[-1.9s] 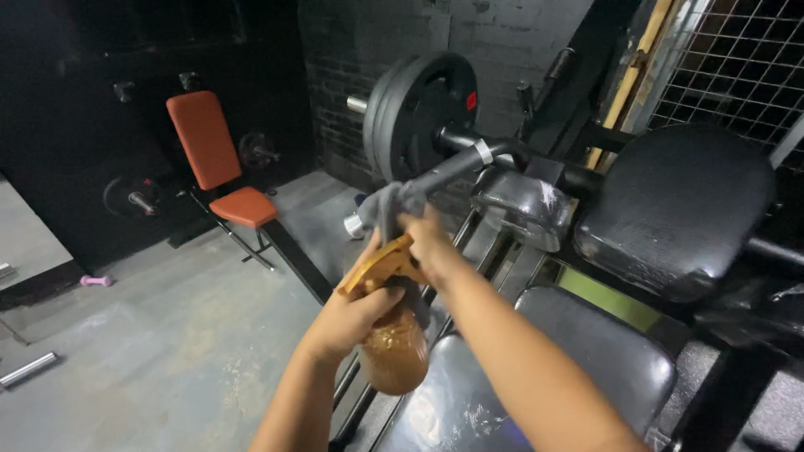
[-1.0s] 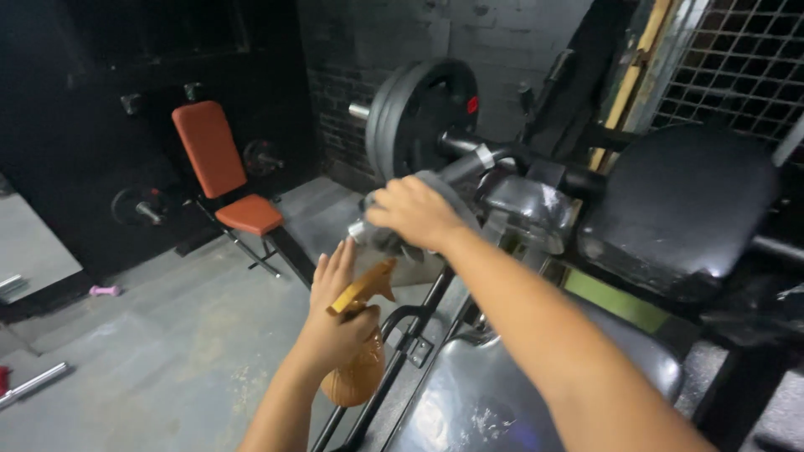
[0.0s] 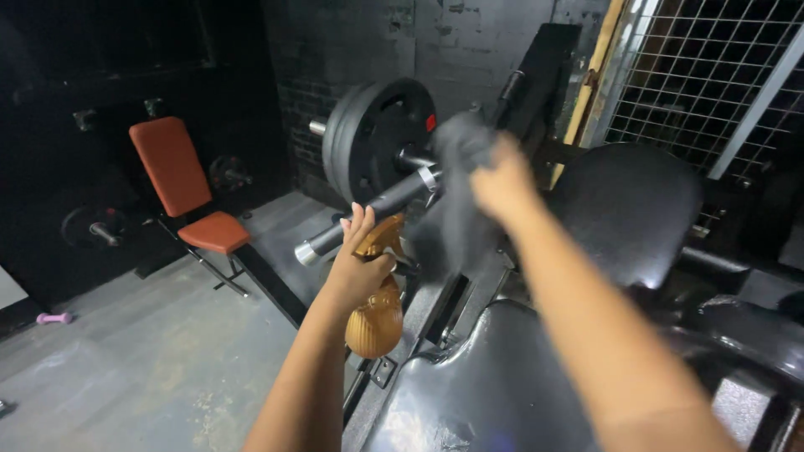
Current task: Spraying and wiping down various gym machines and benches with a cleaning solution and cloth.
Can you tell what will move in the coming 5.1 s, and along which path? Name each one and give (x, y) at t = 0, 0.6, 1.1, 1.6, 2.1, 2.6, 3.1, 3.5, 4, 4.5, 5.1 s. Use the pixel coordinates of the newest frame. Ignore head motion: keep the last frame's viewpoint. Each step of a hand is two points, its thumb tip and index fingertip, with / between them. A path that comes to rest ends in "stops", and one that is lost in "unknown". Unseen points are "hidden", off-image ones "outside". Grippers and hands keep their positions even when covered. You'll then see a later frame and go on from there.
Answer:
amber spray bottle: (374, 296) (368, 297) (375, 309) (417, 446) outside outside outside outside outside outside outside
dark gray cloth: (460, 191) (464, 241) (480, 240) (560, 371) outside outside outside outside (442, 436) (419, 418) outside
left hand: (391, 259)/(371, 212) (377, 261)/(364, 214) (384, 271)/(366, 225) (428, 402)/(419, 354) (512, 442)/(502, 422) (530, 438)/(517, 394) outside outside outside outside outside
right hand: (475, 169)/(476, 142) (467, 223)/(477, 191) (480, 265)/(489, 223) (575, 367)/(597, 329) outside outside/(585, 446) (465, 436)/(458, 396) (507, 430)/(496, 415) (420, 431)/(405, 407) (418, 423)/(407, 410) outside

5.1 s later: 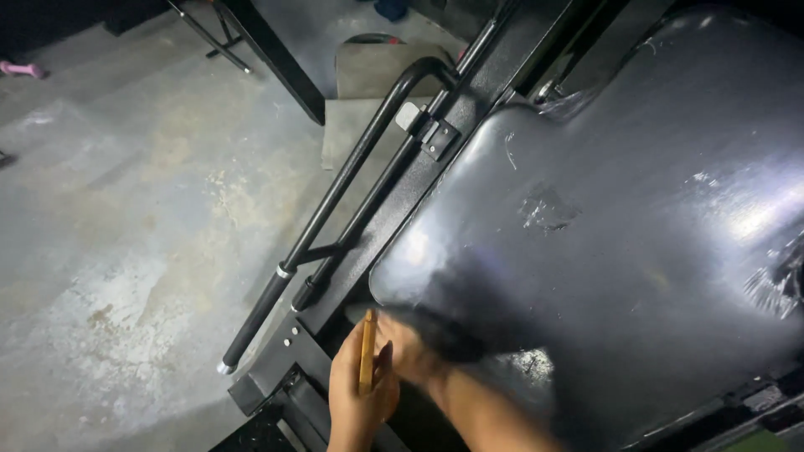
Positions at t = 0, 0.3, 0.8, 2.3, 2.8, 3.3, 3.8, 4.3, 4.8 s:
amber spray bottle: (371, 370) (384, 386) (458, 385) (781, 346) outside (798, 243) (783, 252) (605, 325) (479, 422)
dark gray cloth: (430, 331) (421, 304) (585, 233) outside outside (778, 296) outside (600, 347) (802, 110)
left hand: (385, 350)/(371, 316) (397, 375)/(387, 331) (478, 364)/(465, 326) (780, 333)/(799, 260) outside outside outside (611, 329)/(621, 249) (491, 409)/(467, 344)
right hand: (385, 339)/(376, 326) (443, 308)/(439, 303) (584, 302)/(593, 239) outside (795, 281)/outside (796, 319)/outside outside (562, 361)/(559, 334) (716, 172)/(756, 104)

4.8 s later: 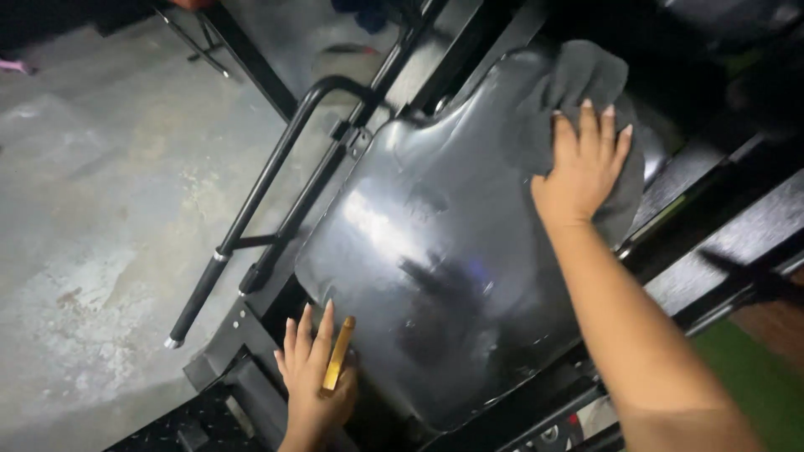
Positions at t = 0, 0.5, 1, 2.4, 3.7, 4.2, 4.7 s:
amber spray bottle: (337, 369) (305, 404) (272, 400) (276, 372) (356, 402) outside outside
dark gray cloth: (584, 132) (382, 365) (352, 230) (369, 338) (531, 207) (425, 381) (349, 412)
left hand: (352, 362)/(333, 308) (322, 400)/(311, 356) (287, 392)/(267, 349) (292, 367)/(264, 315) (380, 384)/(344, 335) outside outside
right hand: (536, 178)/(553, 125) (363, 370)/(354, 360) (354, 250)/(345, 226) (355, 352)/(341, 348) (510, 244)/(506, 197) (426, 396)/(393, 379) (358, 402)/(360, 389)

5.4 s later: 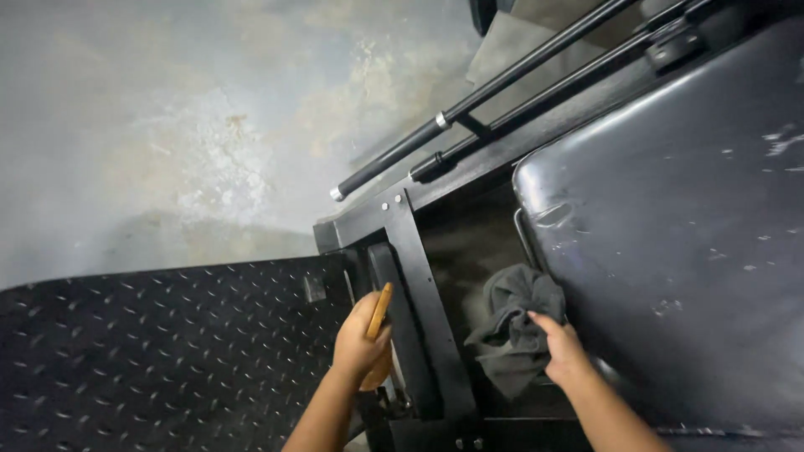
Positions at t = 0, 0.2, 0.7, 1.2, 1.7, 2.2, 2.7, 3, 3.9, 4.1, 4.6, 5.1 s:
amber spray bottle: (376, 342) (395, 322) (396, 298) (375, 286) (375, 294) (373, 308) (394, 356) (395, 369) (366, 371) (364, 365) (355, 347) (344, 352)
dark gray cloth: (515, 326) (503, 338) (471, 307) (404, 224) (424, 317) (418, 289) (454, 364) (438, 341) (444, 395) (438, 381) (391, 258) (407, 345)
left hand: (389, 323)/(386, 295) (406, 299)/(398, 280) (408, 286)/(403, 270) (384, 290)/(372, 252) (383, 299)/(374, 260) (384, 312)/(376, 273) (401, 360)/(394, 315) (403, 376)/(394, 331) (375, 371)/(369, 333) (372, 367)/(366, 328) (361, 346)/(354, 314) (351, 349)/(341, 317)
right hand: (532, 314)/(526, 308) (519, 322)/(515, 314) (476, 298)/(481, 288) (400, 235)/(391, 226) (427, 324)/(427, 317) (414, 306)/(411, 296) (452, 378)/(448, 367) (439, 358)/(439, 351) (435, 407)/(422, 399) (431, 395)/(412, 393) (375, 255)/(369, 249) (384, 360)/(383, 342)

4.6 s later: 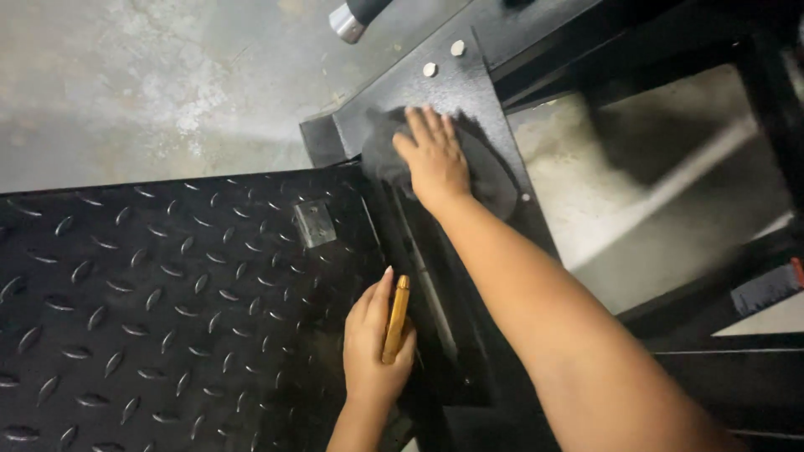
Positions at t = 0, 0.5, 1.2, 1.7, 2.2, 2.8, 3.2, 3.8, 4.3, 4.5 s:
amber spray bottle: (396, 331) (378, 348) (376, 377) (389, 334) (438, 393) (457, 337) (442, 317) (347, 315) (313, 327) (314, 366)
dark gray cloth: (437, 163) (462, 305) (446, 266) (422, 198) (521, 404) (452, 150) (506, 335) (433, 195) (430, 263) (460, 333)
left hand: (404, 327)/(387, 270) (390, 339)/(366, 280) (392, 368)/(365, 299) (403, 326)/(378, 268) (457, 389)/(433, 307) (473, 327)/(455, 246) (455, 307)/(438, 235) (365, 306)/(347, 244) (328, 326)/(305, 262) (332, 356)/(303, 295)
right hand: (407, 160)/(394, 149) (428, 331)/(423, 302) (458, 279)/(440, 270) (420, 219)/(408, 200) (503, 425)/(497, 416) (502, 217)/(466, 167) (528, 352)/(505, 333) (395, 210)/(384, 192) (415, 343)/(414, 327) (450, 406)/(451, 395)

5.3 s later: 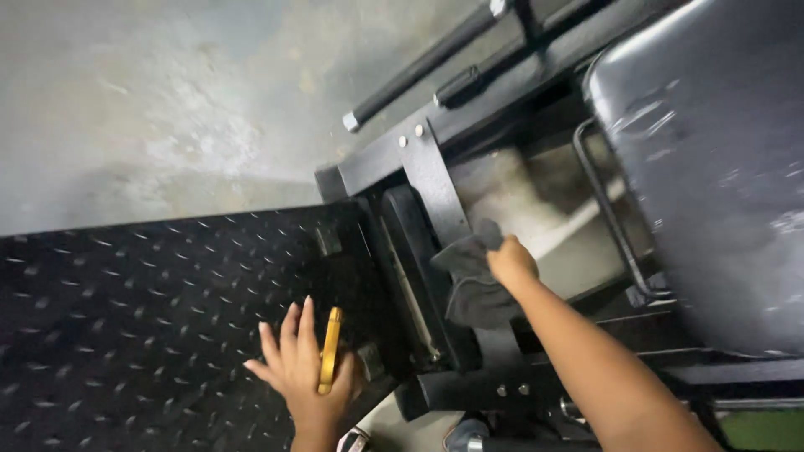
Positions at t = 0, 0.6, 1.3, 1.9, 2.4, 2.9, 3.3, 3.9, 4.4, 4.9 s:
amber spray bottle: (332, 360) outside outside hidden hidden hidden hidden hidden hidden hidden
dark gray cloth: (477, 279) (513, 295) (488, 366) hidden hidden hidden hidden hidden hidden hidden
left hand: (348, 351)/(310, 302) outside/(314, 369) outside unknown
right hand: (490, 256)/(501, 244) (558, 302)/(559, 269) (541, 363)/(518, 316) unknown

